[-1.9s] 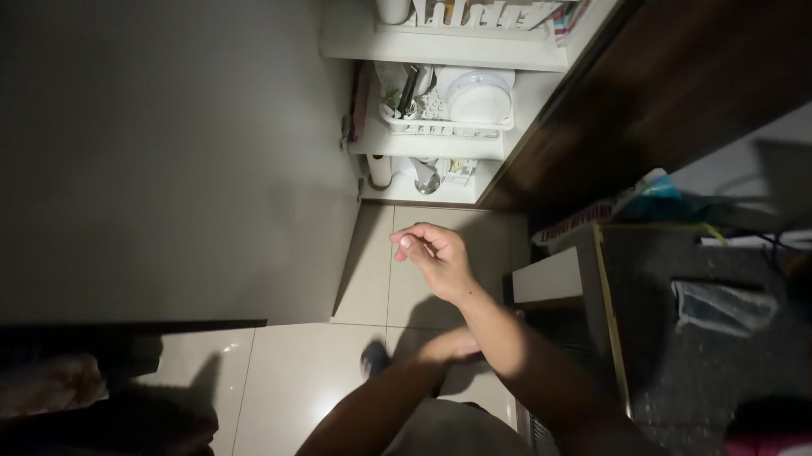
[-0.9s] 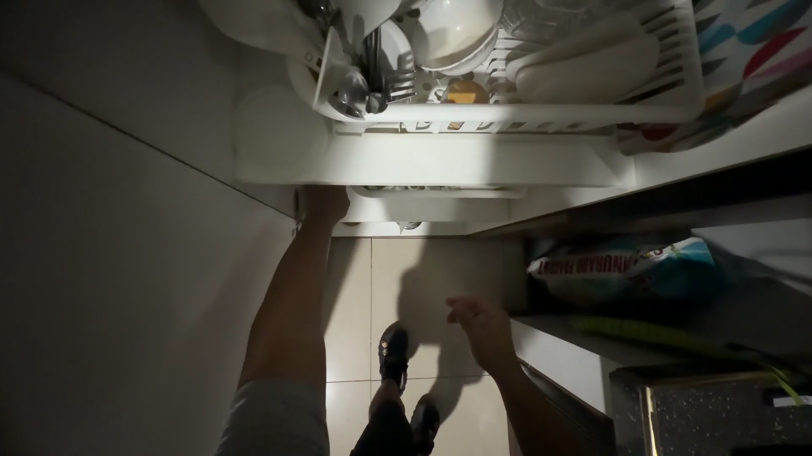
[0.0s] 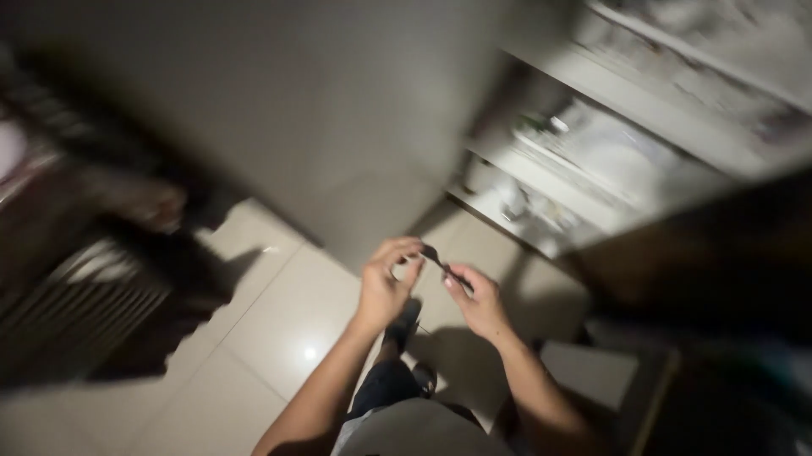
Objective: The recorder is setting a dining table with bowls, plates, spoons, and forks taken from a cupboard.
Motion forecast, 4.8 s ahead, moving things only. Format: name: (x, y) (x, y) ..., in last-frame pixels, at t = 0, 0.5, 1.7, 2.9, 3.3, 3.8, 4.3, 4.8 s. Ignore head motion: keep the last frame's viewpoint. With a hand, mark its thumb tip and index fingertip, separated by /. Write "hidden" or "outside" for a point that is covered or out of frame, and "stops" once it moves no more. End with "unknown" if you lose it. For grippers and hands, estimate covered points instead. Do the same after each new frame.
metal fork: (444, 267) (131, 433) outside outside outside outside outside outside
left hand: (419, 260)/(418, 245) outside outside outside outside outside outside outside
right hand: (449, 279)/(451, 266) (165, 431)/(166, 430) outside outside outside outside outside outside

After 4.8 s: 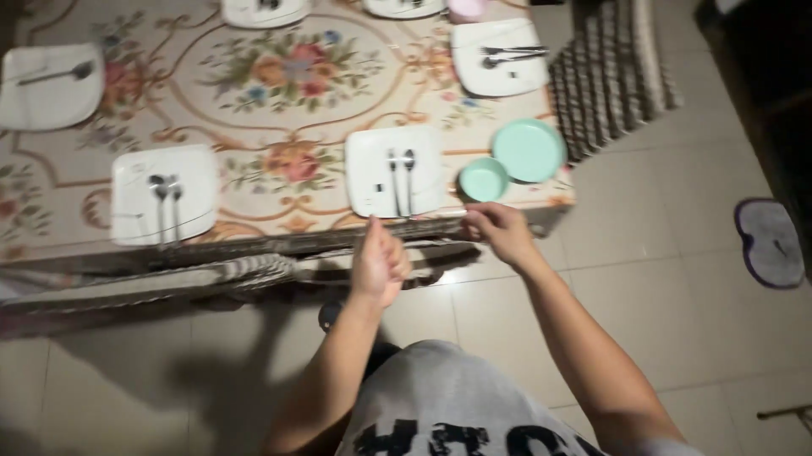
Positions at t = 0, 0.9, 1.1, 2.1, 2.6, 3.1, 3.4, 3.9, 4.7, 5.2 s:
metal spoon: (410, 179) (410, 179) (410, 179) (379, 173) (376, 177) (394, 186) stops
left hand: (367, 214)/(377, 250) (631, 148)/(630, 170) (551, 169)/(545, 179) (383, 188)/(381, 188) (388, 191)/(379, 185) (628, 138)/(621, 140) (761, 109)/(738, 128) outside outside outside
right hand: (470, 214)/(466, 211) (702, 198)/(683, 198) (666, 205)/(647, 208) (484, 191)/(475, 196) (510, 187)/(499, 191) (693, 147)/(674, 150) outside/(790, 112) outside outside outside

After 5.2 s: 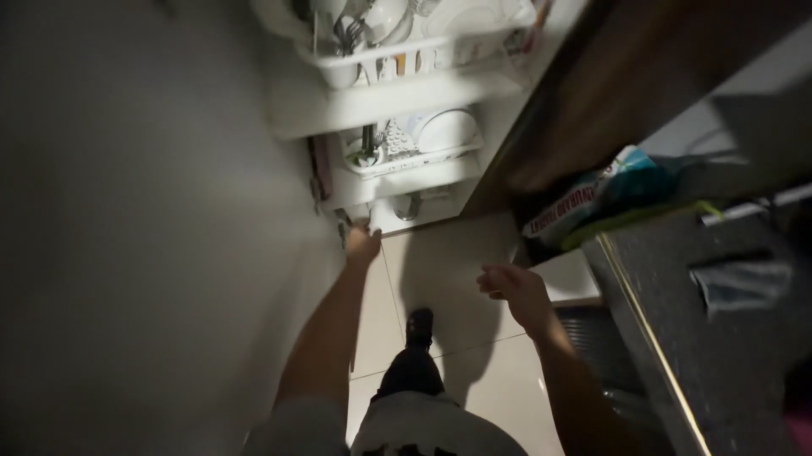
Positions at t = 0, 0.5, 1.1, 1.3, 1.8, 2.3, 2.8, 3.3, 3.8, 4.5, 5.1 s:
metal fork: hidden hidden (349, 184) (350, 315) outside outside outside outside outside outside outside
left hand: (382, 226)/(367, 216) (373, 154)/(370, 151) (352, 186)/(353, 183) (343, 331)/(351, 325) outside outside outside outside outside outside outside
right hand: (492, 268)/(482, 265) (461, 202)/(455, 206) (456, 235)/(450, 236) (421, 314)/(411, 280) outside outside outside outside outside outside outside

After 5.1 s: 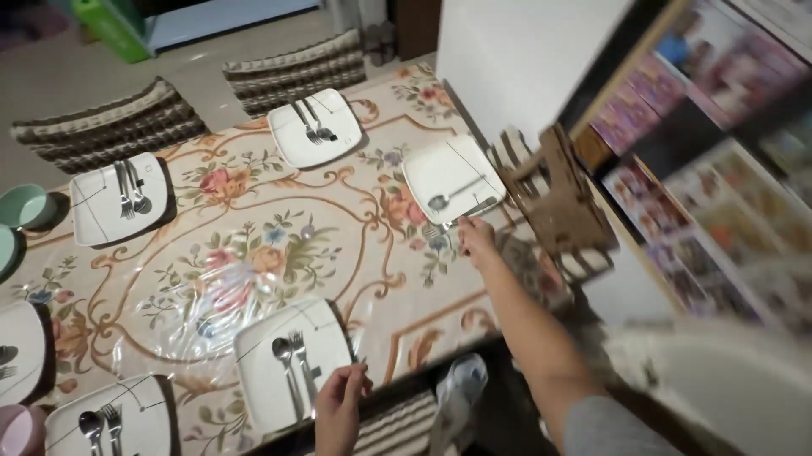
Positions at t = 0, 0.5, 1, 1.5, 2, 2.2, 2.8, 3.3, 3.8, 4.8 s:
metal fork: (467, 214) (457, 181) (443, 175) (443, 175) hidden hidden hidden hidden hidden hidden
left hand: (359, 370)/(368, 371) (380, 353)/(388, 351) (362, 376)/(371, 373) outside outside outside outside outside outside outside
right hand: (457, 217)/(456, 222) (454, 181)/(452, 185) (429, 200)/(429, 212) outside outside outside outside outside outside outside

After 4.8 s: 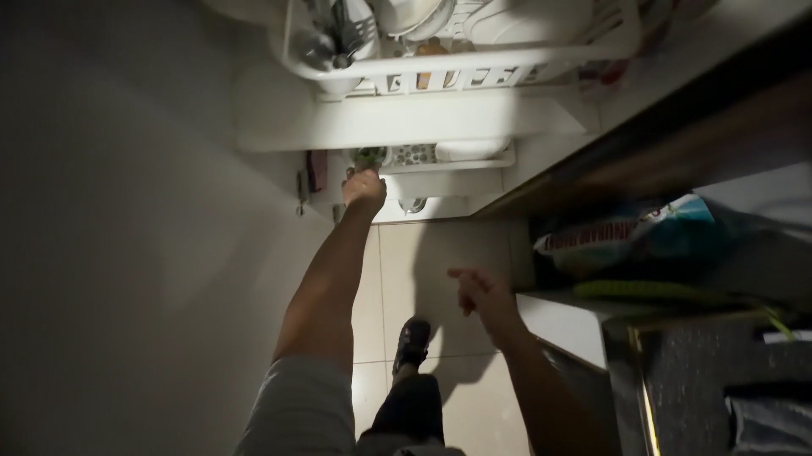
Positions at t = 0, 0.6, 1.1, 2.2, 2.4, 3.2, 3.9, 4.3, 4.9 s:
left hand: (382, 180)/(368, 177) (374, 186)/(370, 165) outside outside outside outside outside outside outside
right hand: (463, 276)/(449, 274) (469, 290)/(458, 288) (399, 436)/(390, 413) outside outside outside outside outside outside

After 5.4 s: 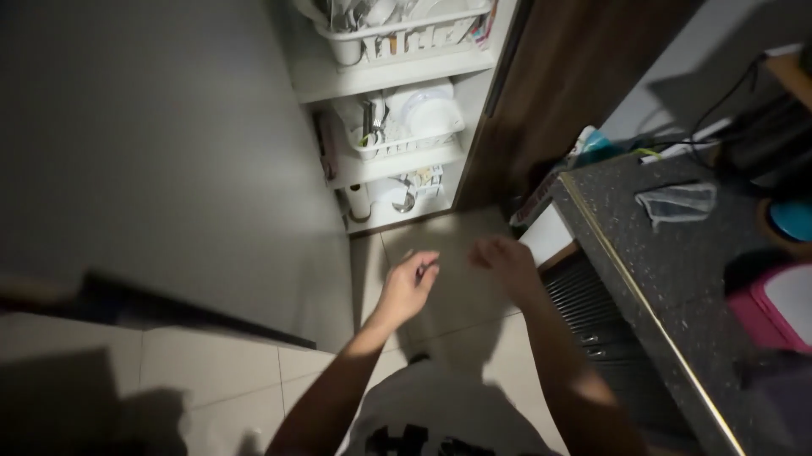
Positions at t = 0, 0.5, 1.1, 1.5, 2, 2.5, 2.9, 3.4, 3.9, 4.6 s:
mint green plastic spoon: hidden hidden hidden hidden hidden hidden (324, 117) outside outside outside
left hand: (435, 266)/(435, 253) (376, 143)/(372, 137) (343, 11)/outside (320, 6)/(318, 3) outside outside (298, 91)/(290, 86) outside outside outside
right hand: (484, 242)/(476, 247) (436, 124)/(429, 127) outside (376, 8)/(380, 6) (379, 20)/(379, 11) (386, 18)/outside (343, 123)/(335, 116) outside outside outside

